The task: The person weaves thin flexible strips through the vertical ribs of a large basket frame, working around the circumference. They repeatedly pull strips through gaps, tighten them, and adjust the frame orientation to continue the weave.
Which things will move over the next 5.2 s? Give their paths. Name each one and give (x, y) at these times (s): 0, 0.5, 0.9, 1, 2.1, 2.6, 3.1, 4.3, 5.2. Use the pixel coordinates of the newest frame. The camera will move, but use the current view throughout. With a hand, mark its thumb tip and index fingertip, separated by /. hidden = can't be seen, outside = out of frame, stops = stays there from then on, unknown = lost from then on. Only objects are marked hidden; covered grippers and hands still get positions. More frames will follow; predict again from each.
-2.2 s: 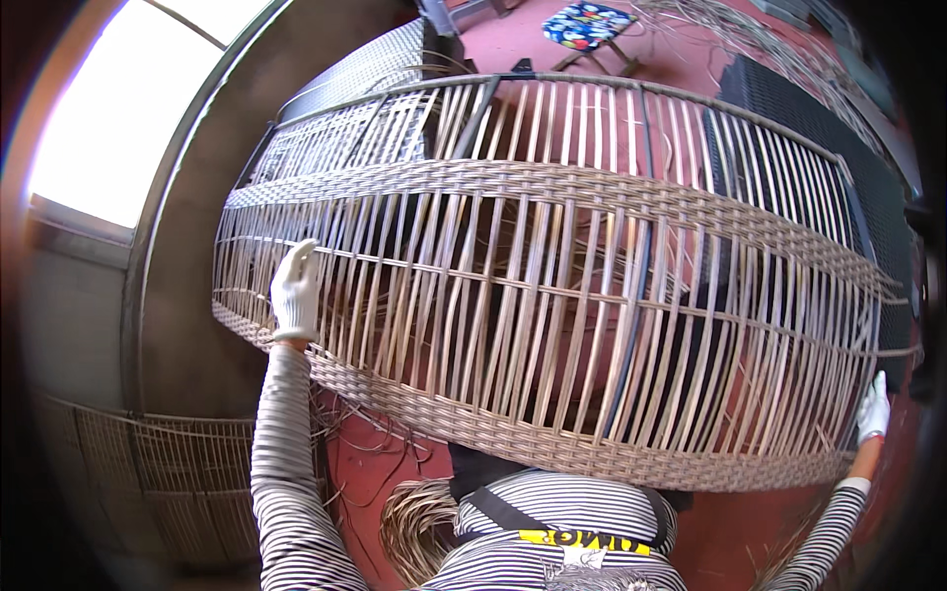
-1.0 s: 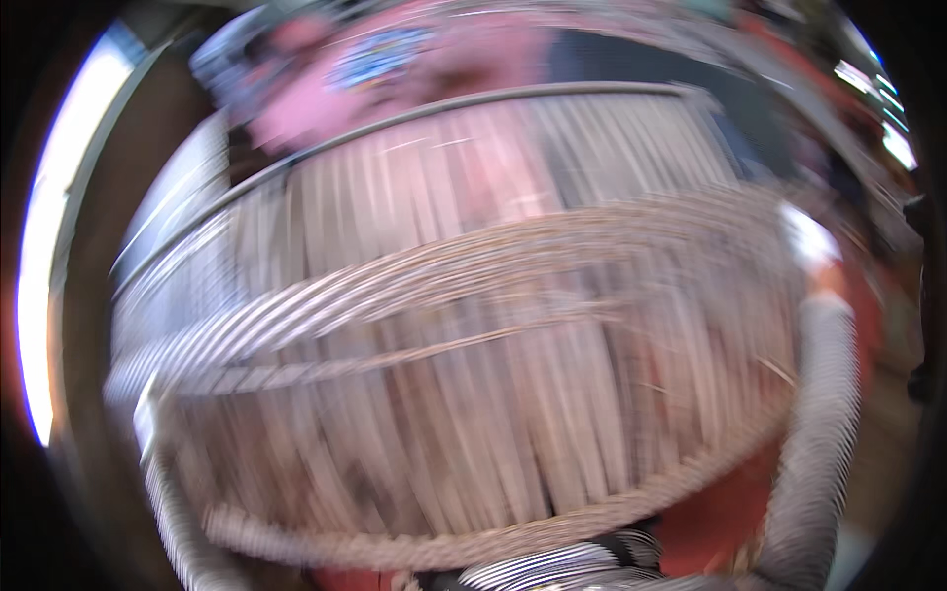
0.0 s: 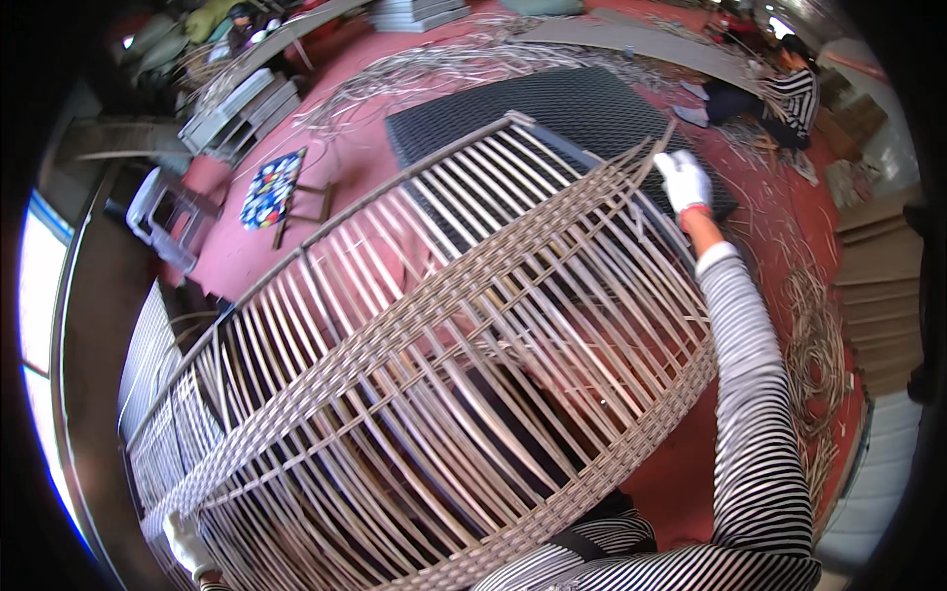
large woven wicker frame: (436, 355) (393, 390) (386, 398) (384, 399) (450, 348) (462, 340) (457, 334) (287, 468) (365, 422)
thin brown wicker strip: (444, 355) (408, 372) (402, 376) (400, 378) (499, 289) (512, 287) (524, 266) (293, 420) (354, 368)
left hand: (186, 514)/(184, 512) (373, 417)/(366, 411) (390, 428)/(380, 412) (410, 414)/(401, 395) (489, 353)/(486, 325) (493, 342)/(489, 315) (502, 328)/(499, 291) (270, 452)/(265, 445) (251, 534)/(239, 521)
right hand: (651, 156)/(660, 160) (448, 360)/(439, 337) (450, 370)/(443, 357) (439, 374)/(430, 359) (582, 264)/(586, 261) (567, 274)/(565, 266) (598, 227)/(603, 234) (352, 410)/(357, 399) (311, 458)/(311, 445)

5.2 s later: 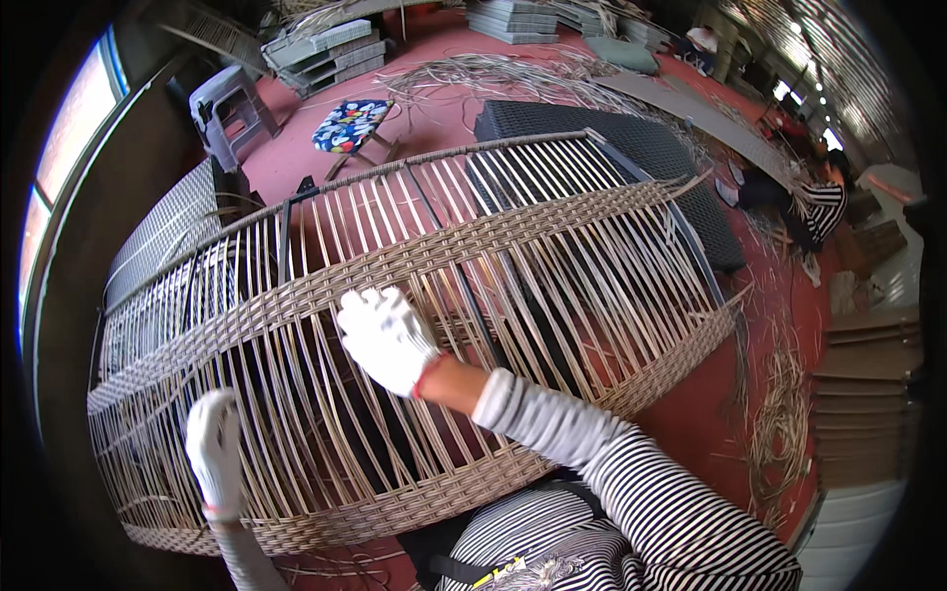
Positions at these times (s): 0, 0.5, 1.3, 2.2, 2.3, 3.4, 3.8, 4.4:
large woven wicker frame: (422, 325) (430, 315) (367, 365) (312, 421) (322, 414) (339, 402) (291, 424) (310, 413)
thin brown wicker strip: hidden hidden (276, 507) (297, 484) (307, 484) (280, 536) (277, 539) (308, 536)
left hand: (241, 415)/(231, 397) (307, 527)/(298, 496) (530, 462)/(526, 420) (206, 561)/(210, 555) (203, 566)/(208, 566) (361, 511)/(350, 506) (283, 531)/(269, 524) (244, 559)/(243, 557)
right hand: (354, 344)/(359, 332) (465, 467)/(422, 457) (670, 326)/(635, 302) (503, 470)/(476, 420) (503, 468)/(477, 418) (426, 484)/(424, 474) (432, 472)/(416, 451) (431, 473)/(414, 454)

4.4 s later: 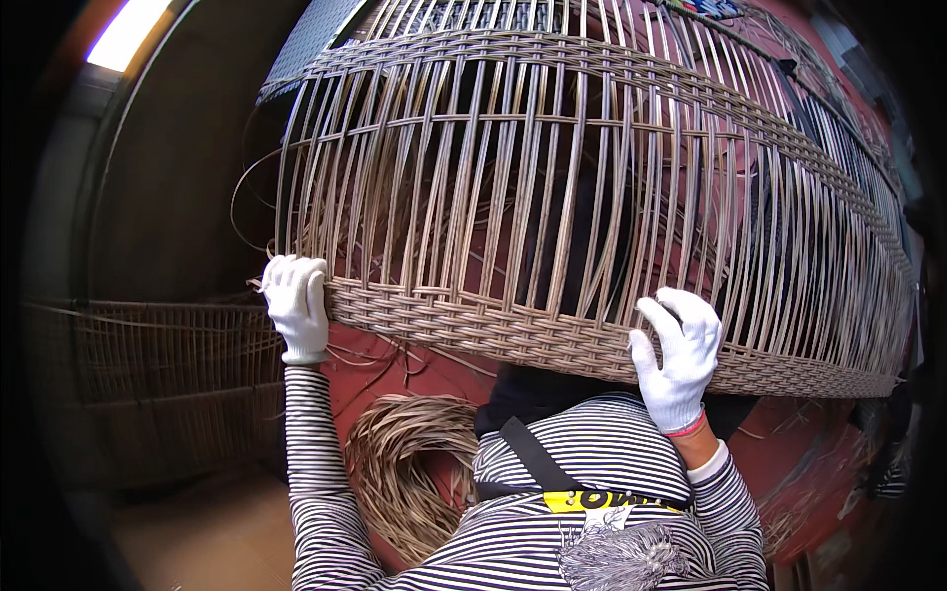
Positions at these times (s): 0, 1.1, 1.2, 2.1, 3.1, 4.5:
large woven wicker frame: (577, 177) (599, 141) (581, 136) (629, 170) (652, 142) (613, 140)
thin brown wicker strip: (451, 117) (459, 144) (447, 147) (447, 115) (526, 93) (469, 88)
left hand: (320, 271)/(321, 268) (267, 126)/(290, 132) (271, 127)/(287, 130) (250, 111)/(257, 121) (513, 94)/(506, 89) (328, 107)/(329, 100)
right hand: (634, 335)/(645, 306) (651, 170)/(674, 151) (648, 153)/(674, 138) (569, 134)/(573, 96) (718, 147)/(722, 143) (625, 138)/(625, 110)

